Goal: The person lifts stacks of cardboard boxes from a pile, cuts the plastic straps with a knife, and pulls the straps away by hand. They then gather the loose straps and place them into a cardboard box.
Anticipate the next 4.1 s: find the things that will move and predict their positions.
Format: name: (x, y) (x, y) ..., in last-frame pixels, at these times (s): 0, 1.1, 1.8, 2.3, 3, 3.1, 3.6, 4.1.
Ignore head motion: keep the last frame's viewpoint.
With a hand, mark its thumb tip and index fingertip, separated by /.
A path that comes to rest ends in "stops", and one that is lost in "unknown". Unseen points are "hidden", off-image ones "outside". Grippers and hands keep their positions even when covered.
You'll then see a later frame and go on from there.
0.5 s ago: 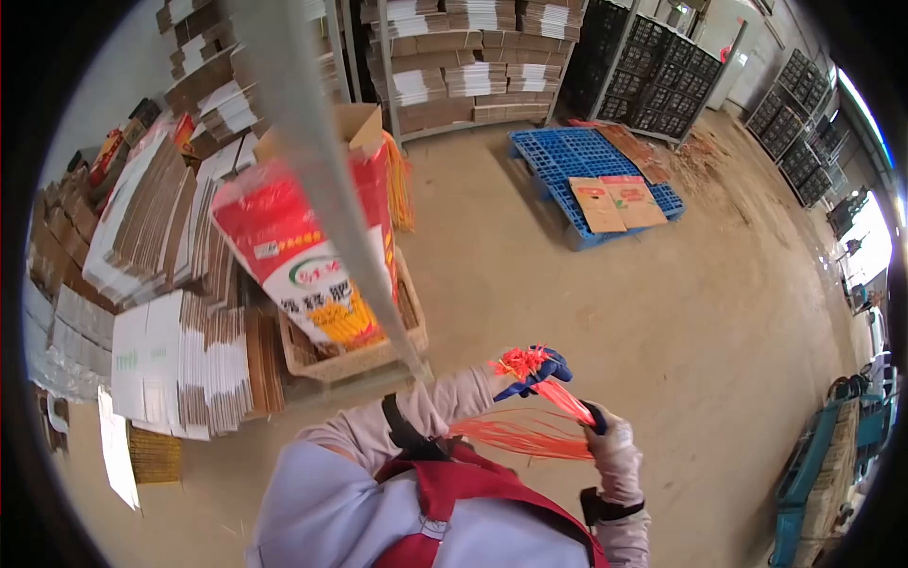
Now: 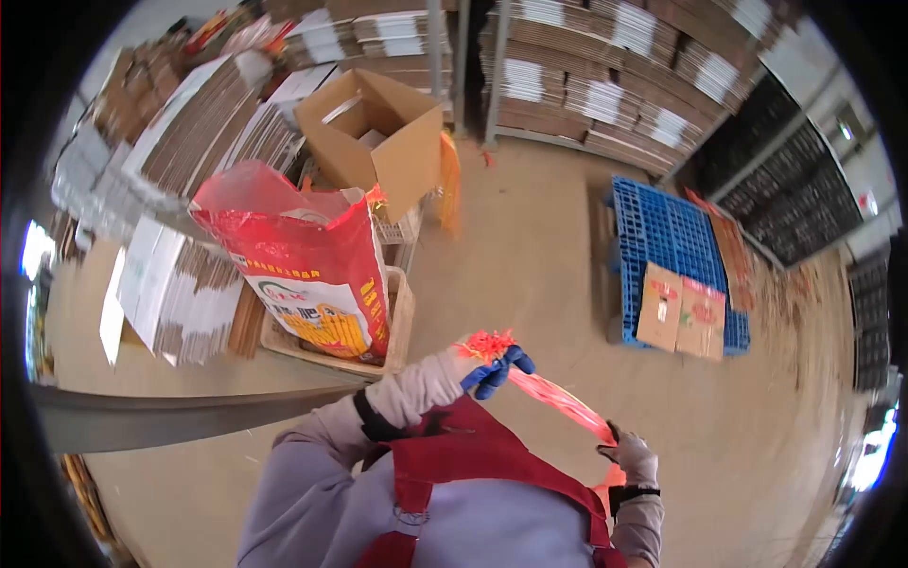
bundle of red-orange plastic straps: (567, 405) (368, 115) (379, 116) (402, 120) (401, 135) (394, 118) (367, 162) (367, 162)
left hand: (512, 355)/(526, 375) (358, 128)/(358, 133) (370, 187)/(367, 190) (368, 198)/(370, 199) (363, 201)/(360, 214) (381, 221)/(374, 232) (438, 294)/(416, 323) unknown
right hand: (613, 448)/(617, 424) (377, 120)/(366, 127) (411, 118)/(404, 125) (453, 114)/(449, 108) (454, 145)/(454, 152) (448, 140)/(445, 142) (497, 185)/(499, 186) (409, 376)/(398, 383)

